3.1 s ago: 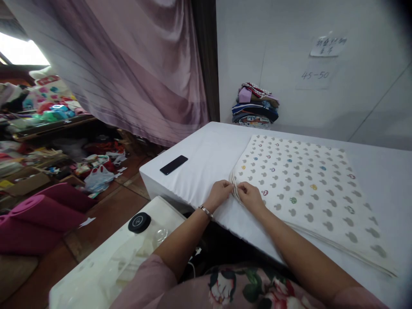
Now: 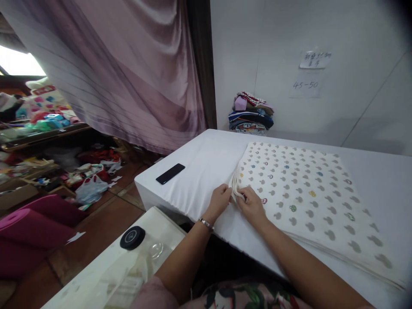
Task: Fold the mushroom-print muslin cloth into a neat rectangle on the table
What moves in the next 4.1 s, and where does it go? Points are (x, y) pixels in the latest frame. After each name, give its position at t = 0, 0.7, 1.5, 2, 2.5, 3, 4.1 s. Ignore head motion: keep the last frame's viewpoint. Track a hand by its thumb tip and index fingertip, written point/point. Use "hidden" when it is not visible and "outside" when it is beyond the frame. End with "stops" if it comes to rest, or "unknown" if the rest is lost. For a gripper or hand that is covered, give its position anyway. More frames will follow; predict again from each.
mushroom-print muslin cloth: (299, 188) (296, 187) (288, 184) (287, 185) (287, 186) (287, 186) (292, 185)
left hand: (229, 189)/(229, 195) (235, 195)/(228, 198) (224, 198)/(223, 198) (223, 196)/(222, 188) (225, 189)/(221, 183) (225, 187)/(223, 185) (226, 200)/(225, 190)
right hand: (241, 196)/(237, 195) (240, 203)/(232, 198) (302, 222)/(294, 225) (371, 256)/(379, 259) (371, 252)/(370, 240) (382, 254)/(382, 241) (339, 248)/(331, 228)

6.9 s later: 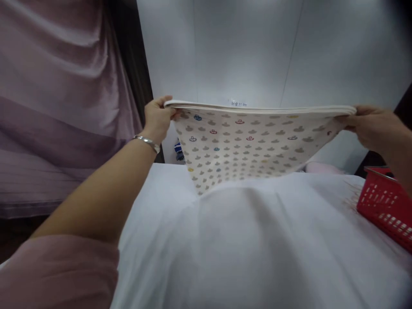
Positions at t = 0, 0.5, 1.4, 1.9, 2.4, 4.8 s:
mushroom-print muslin cloth: (248, 142) (235, 214) (241, 232) (245, 233) (245, 231) (242, 245)
left hand: (178, 111)/(173, 100) (170, 244)/(173, 232) (174, 290)/(187, 276) (234, 286)/(242, 284) (238, 286)/(241, 279) (168, 258)/(172, 256)
right hand: (339, 114)/(334, 117) (322, 261)/(316, 255) outside/(318, 292) outside/(299, 296) (274, 297)/(265, 287) unknown

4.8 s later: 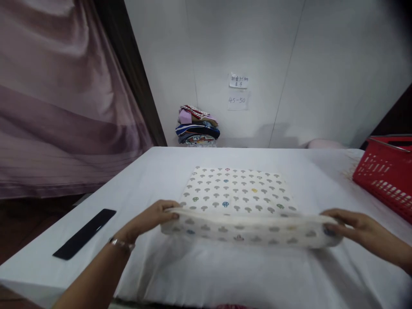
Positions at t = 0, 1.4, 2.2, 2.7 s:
mushroom-print muslin cloth: (241, 206) (240, 190) stops
left hand: (180, 216)/(183, 216) (203, 170)/(203, 170) (222, 168)/(221, 167) (228, 178)/(227, 172)

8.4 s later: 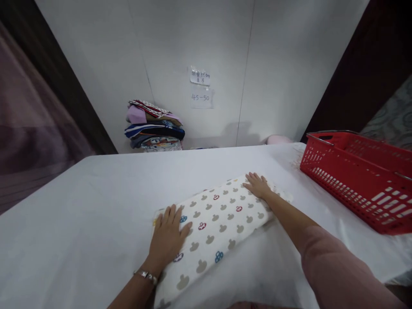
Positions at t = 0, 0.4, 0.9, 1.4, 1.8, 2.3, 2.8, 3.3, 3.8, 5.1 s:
mushroom-print muslin cloth: (218, 221) (217, 223) (220, 221) (225, 218) (229, 216) (229, 220) (228, 217) (209, 213) (209, 213) (204, 216)
left hand: (188, 224)/(181, 208) (188, 224)/(182, 208) (188, 223)/(182, 208) (197, 295)/(201, 254) (183, 296)/(195, 259) (172, 239)/(160, 226) (165, 212)/(151, 203) (151, 211)/(141, 201) (169, 220)/(164, 209) (167, 219)/(162, 208)
right hand: (244, 184)/(245, 175) (249, 185)/(249, 177) (267, 192)/(266, 185) (276, 195)/(284, 192) (280, 194)/(287, 189) (232, 216)/(229, 202) (227, 220)/(225, 206) (205, 224)/(204, 210) (209, 194)/(208, 189) (199, 199)/(197, 190)

